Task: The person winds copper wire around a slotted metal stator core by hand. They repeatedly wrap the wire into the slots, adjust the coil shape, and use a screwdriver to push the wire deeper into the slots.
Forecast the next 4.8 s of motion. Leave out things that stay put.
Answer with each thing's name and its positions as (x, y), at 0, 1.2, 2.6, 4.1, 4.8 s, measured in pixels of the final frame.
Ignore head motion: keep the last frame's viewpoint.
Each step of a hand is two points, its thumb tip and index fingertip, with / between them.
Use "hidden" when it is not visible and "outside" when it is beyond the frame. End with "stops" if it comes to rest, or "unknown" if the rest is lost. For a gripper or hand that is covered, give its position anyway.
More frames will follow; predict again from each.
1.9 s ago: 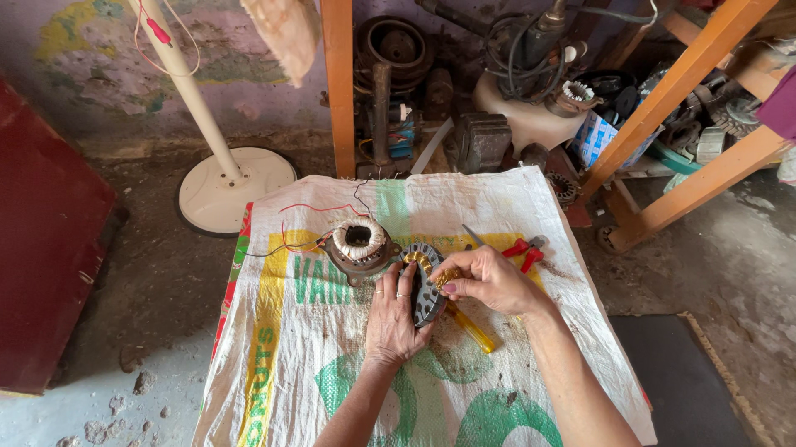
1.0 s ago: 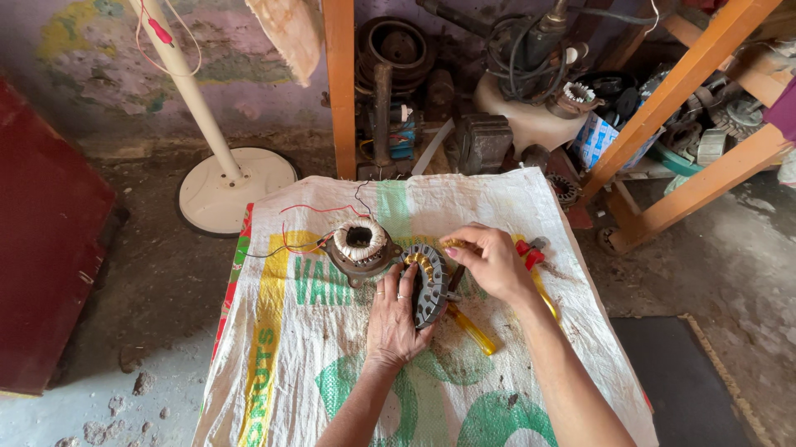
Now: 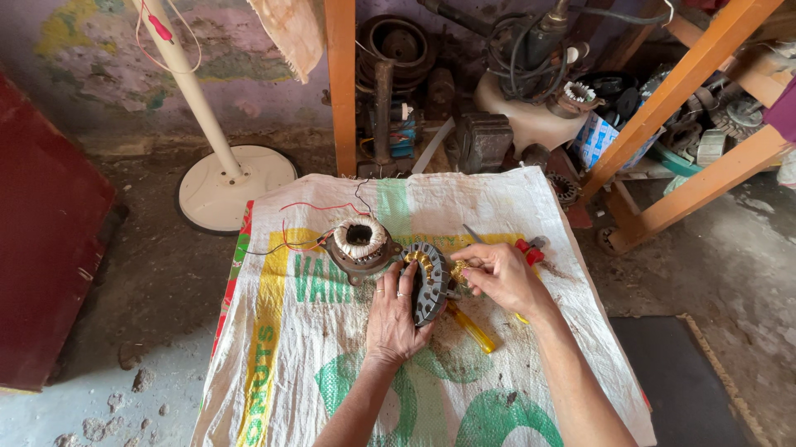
small bundle of copper wire: (460, 271) hidden (456, 237) (468, 281) (459, 259)
right hand: (465, 274)/(453, 261) (463, 277)/(461, 271) (460, 241)/(457, 238) (465, 282)/(464, 283) (464, 258)/(462, 256)

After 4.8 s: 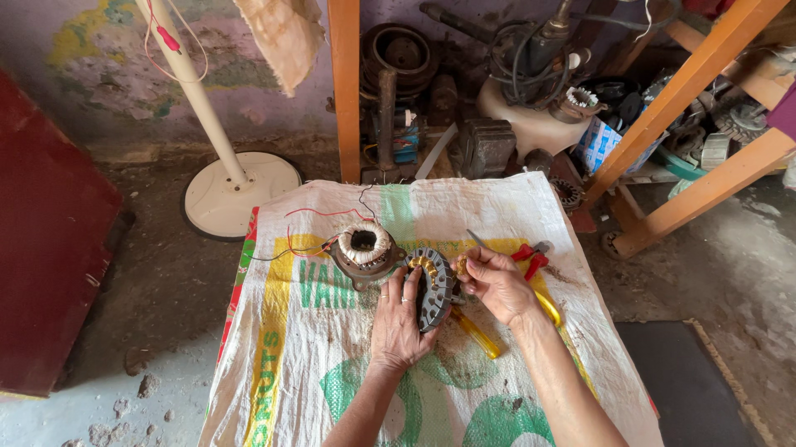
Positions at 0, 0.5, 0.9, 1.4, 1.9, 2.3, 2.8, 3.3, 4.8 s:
small bundle of copper wire: (463, 264) (449, 272) (449, 270) (455, 277) (457, 280) (460, 283) (463, 293) (463, 284) (441, 257)
right hand: (468, 264)/(466, 262) (452, 277)/(448, 268) (451, 272)/(448, 263) (462, 281)/(450, 273) (474, 280)/(461, 275) (484, 288)/(474, 289) (461, 303)/(467, 300) (460, 293)/(465, 292) (443, 264)/(438, 262)

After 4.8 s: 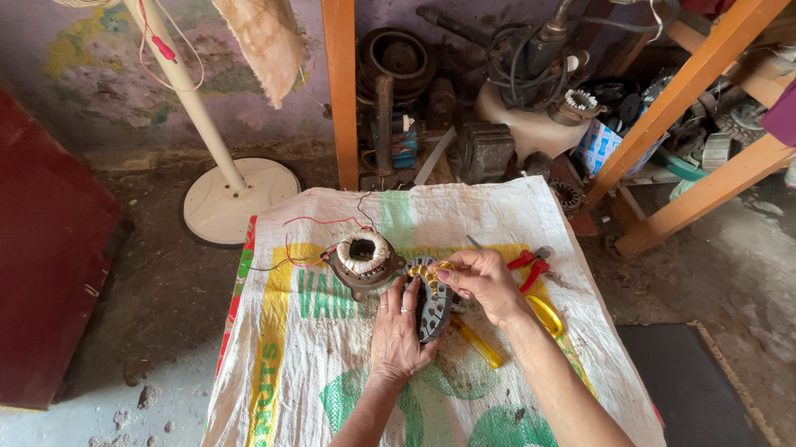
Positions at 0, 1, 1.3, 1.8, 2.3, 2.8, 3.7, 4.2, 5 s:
small bundle of copper wire: (440, 267) (467, 270) (457, 277) (461, 276) (459, 272) (461, 276) (440, 258) (443, 260) (471, 282)
right hand: (442, 274)/(437, 272) (466, 272)/(462, 274) (456, 286)/(454, 286) (452, 288)/(452, 292) (459, 278)/(458, 276) (456, 286)/(461, 278) (437, 265)/(431, 267) (435, 272)/(440, 274) (465, 290)/(467, 288)

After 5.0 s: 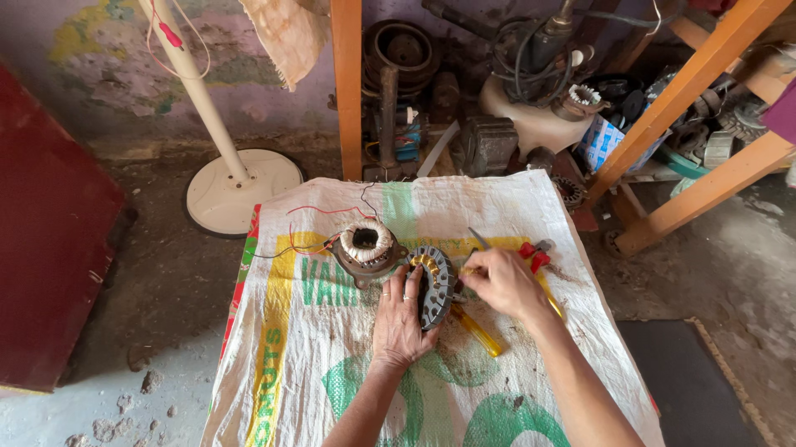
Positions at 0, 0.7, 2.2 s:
small bundle of copper wire: (473, 272) (460, 285) (467, 288)
right hand: (467, 280)/(469, 278) (463, 289)/(458, 289) (463, 297)/(465, 298)

